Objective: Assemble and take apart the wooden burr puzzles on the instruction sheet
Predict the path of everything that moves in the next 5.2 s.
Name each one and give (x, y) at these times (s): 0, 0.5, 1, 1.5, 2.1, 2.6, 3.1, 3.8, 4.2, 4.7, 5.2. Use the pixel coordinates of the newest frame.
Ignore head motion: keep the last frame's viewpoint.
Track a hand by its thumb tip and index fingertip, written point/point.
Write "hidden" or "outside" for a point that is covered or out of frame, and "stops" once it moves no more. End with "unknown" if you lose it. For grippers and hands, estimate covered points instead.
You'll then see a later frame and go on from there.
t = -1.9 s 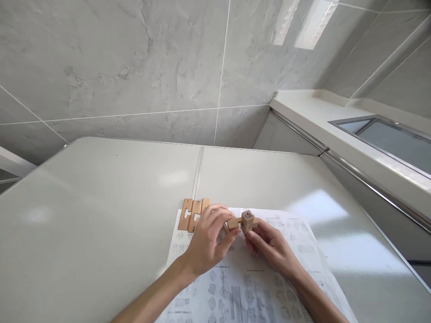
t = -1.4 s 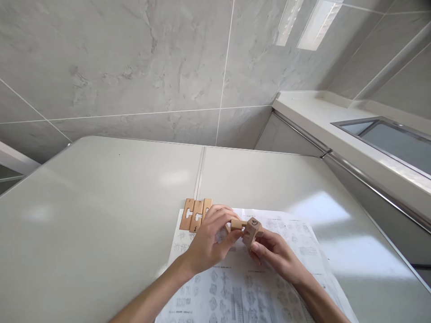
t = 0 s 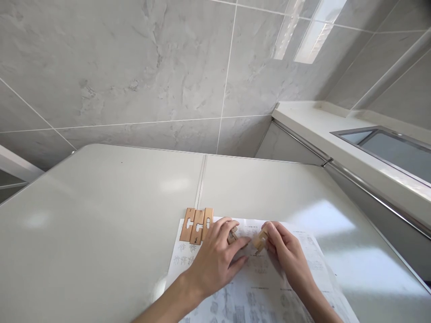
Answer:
reddish flat wooden piece with C-notch: (187, 224) (187, 224) (187, 224) (187, 224) (187, 224) (187, 224) (187, 224) (187, 224) (191, 217) (191, 224) (178, 239)
tan flat wooden piece with C-notch: (197, 226) (197, 226) (197, 226) (197, 226) (197, 226) (197, 226) (197, 226) (197, 226) (201, 222) (200, 225) (188, 237)
flat wooden piece with oval slot: (207, 222) (207, 222) (207, 222) (207, 222) (207, 222) (207, 222) (207, 222) (207, 222) (207, 222) (208, 224) (196, 233)
pale notched wooden block marked 3: (232, 237) (234, 239) (220, 227) stops
pale notched wooden block: (261, 240) (240, 238) (228, 222) stops
left hand: (245, 256)/(251, 241) (235, 255)/(246, 236) (211, 212)/(213, 203) (184, 193)/(178, 205) (185, 194)/(178, 206) (188, 194)/(180, 205) (188, 193)/(181, 205) (190, 194)/(183, 206) (197, 220)/(197, 203) (202, 243)/(208, 206) (193, 246)/(193, 212)
right hand: (266, 225)/(262, 236) (249, 237)/(245, 230) (248, 246)/(236, 239) (250, 243)/(241, 244) (242, 267)/(233, 269) (232, 279)/(225, 276) (232, 264)/(229, 268) (275, 223)/(270, 231) (282, 223)/(275, 229) stops

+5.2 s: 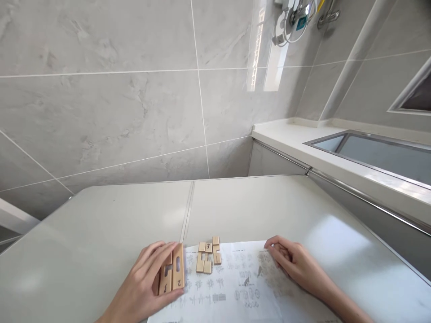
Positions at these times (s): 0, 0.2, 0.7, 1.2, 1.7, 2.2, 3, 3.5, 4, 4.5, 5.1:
reddish flat wooden piece with C-notch: (157, 276) (153, 298) (210, 274) (257, 254) (258, 254) (275, 244) (267, 248) (265, 251) (268, 250) (269, 248) (291, 256)
tan flat wooden piece with C-notch: (166, 273) (166, 291) (267, 292) (271, 263) (271, 262) (267, 269) (260, 268) (260, 275) (265, 276) (267, 274) (260, 263)
flat wooden piece with oval slot: (178, 267) (180, 285) (282, 287) (286, 269) (285, 268) (293, 255) (285, 267) (282, 273) (289, 282) (292, 283) (278, 264)
left hand: (179, 285)/(177, 245) (184, 311)/(176, 255) outside/(284, 250) (261, 264)/(248, 263) (269, 274)/(268, 306) (259, 276)/(256, 294) (244, 261)/(239, 284) (254, 267)/(240, 289) (260, 274)/(247, 296) (259, 264)/(254, 291) (248, 257)/(246, 284)
right hand: (267, 247)/(267, 256) (269, 250)/(267, 259) (267, 264)/(249, 266) (273, 246)/(252, 244) (272, 245)/(251, 247) (283, 234)/(271, 231) (280, 233)/(257, 241) (277, 242)/(256, 244) (276, 250)/(259, 245) (281, 247)/(263, 242) (283, 271)/(264, 234)

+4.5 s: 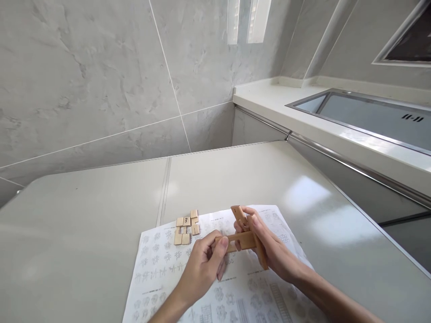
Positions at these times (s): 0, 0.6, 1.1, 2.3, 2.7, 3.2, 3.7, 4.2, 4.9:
reddish flat wooden piece with C-notch: (240, 218) (259, 222) (257, 229) (254, 230) (250, 232) (254, 242) (253, 241) hidden hidden
tan flat wooden piece with C-notch: (236, 242) (230, 234) (228, 234) (229, 234) (229, 232) (231, 232) (230, 233) (230, 234) (231, 237)
flat wooden piece with oval slot: (259, 246) (247, 231) (244, 231) (239, 233) (238, 232) (241, 229) (238, 231) (239, 232) (237, 236)
left hand: (228, 236)/(224, 259) (218, 231)/(216, 254) (218, 231)/(215, 254) (221, 231)/(218, 253) (221, 231)/(218, 252) (224, 235)/(222, 254) (225, 236)/(227, 254) (227, 239)/(229, 255) (229, 240)/(232, 258)
right hand: (250, 217)/(235, 213) (250, 239)/(237, 205) (248, 240)/(235, 205) (243, 239)/(230, 208) (239, 238)/(232, 243) (242, 229)/(237, 240) (240, 230)/(247, 244) (241, 229)/(246, 246) (240, 233)/(248, 251)

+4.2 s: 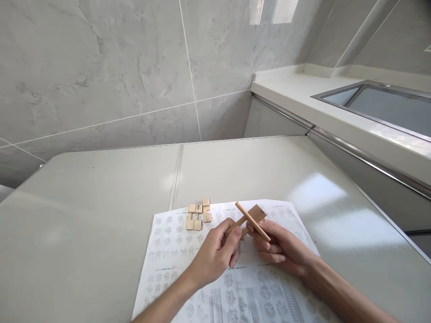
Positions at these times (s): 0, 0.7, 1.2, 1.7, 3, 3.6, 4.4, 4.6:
reddish flat wooden piece with C-notch: hidden hidden (264, 216) (266, 207) (254, 223) (254, 220) (236, 233) (236, 231)
tan flat wooden piece with C-notch: (244, 223) (245, 226) (236, 220) (228, 213) (239, 224) (239, 225) (245, 241) (246, 241)
flat wooden piece with oval slot: (253, 222) (251, 226) (239, 216) (229, 207) (235, 217) (235, 217) (245, 232) (245, 230)
left hand: (242, 227)/(242, 243) (243, 228)/(244, 246) (235, 221)/(239, 235) (229, 214)/(241, 217) (242, 227)/(255, 231) (243, 229)/(257, 235) (256, 250)/(257, 271) (258, 258)/(254, 273)
right hand: (255, 219)/(259, 236) (254, 223)/(261, 241) (263, 203)/(255, 220) (268, 201)/(259, 208) (261, 221)/(246, 221) (260, 218)/(249, 222) (253, 226)/(247, 230) (251, 227)/(247, 233)

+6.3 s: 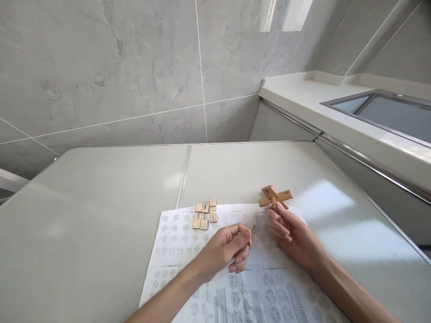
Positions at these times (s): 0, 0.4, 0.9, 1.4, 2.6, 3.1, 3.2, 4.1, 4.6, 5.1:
pale notched wooden block: (197, 215) (197, 215) (198, 218) (198, 220) (228, 249) (225, 238) (225, 237) (224, 225) (221, 227) (221, 227)
pale notched wooden block marked 3: (205, 216) (205, 216) (205, 217) (205, 218) (237, 251) (237, 251) (237, 251) (237, 251) (237, 252) (232, 239)
pale notched wooden block: (213, 211) (213, 211) (213, 211) (213, 214) (248, 249) (248, 248) (248, 246) (250, 242) (250, 227) (247, 226)
left hand: (254, 232)/(248, 249) (259, 238)/(248, 250) (229, 223)/(225, 216) (218, 230)/(218, 204) (229, 273)/(230, 234) (228, 260)/(231, 222) (229, 257)/(232, 223) (225, 231)/(226, 217) (245, 276)/(242, 234) (248, 268)/(236, 220)
right hand: (277, 203)/(273, 210) (279, 200)/(275, 209) (262, 220)/(261, 227) (260, 220)/(260, 227) (248, 257)/(253, 254) (244, 264)/(243, 257) (245, 261)/(244, 256) (249, 254)/(247, 252) (257, 236)/(254, 233) (258, 234)/(252, 225)

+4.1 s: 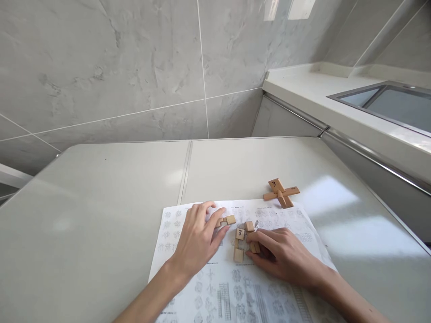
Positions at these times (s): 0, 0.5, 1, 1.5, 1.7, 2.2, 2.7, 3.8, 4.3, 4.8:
pale notched wooden block marked 3: (239, 245) (239, 247) (234, 235) (238, 239) (245, 238) (255, 223) (260, 215) (247, 258) (246, 255) (246, 246)
pale notched wooden block: (253, 238) (252, 223) (249, 222) (238, 265) (236, 266) (238, 236) (240, 237) (247, 270) (250, 271) (249, 258)
left hand: (227, 227)/(228, 212) (247, 271)/(244, 229) (250, 263)/(238, 216) (245, 250)/(248, 227) (245, 253)/(248, 227) (238, 239)/(242, 234) (233, 226)/(233, 235) (245, 242)/(249, 245) (249, 249)/(249, 247) (251, 259)/(253, 235)
right hand: (252, 250)/(250, 247) (260, 232)/(256, 229) (260, 229)/(254, 221) (246, 260)/(241, 259) (245, 263)/(241, 261) (254, 238)/(246, 231) (263, 221)/(257, 204) (251, 261)/(254, 256) (246, 255)/(257, 258) (251, 241)/(258, 248)

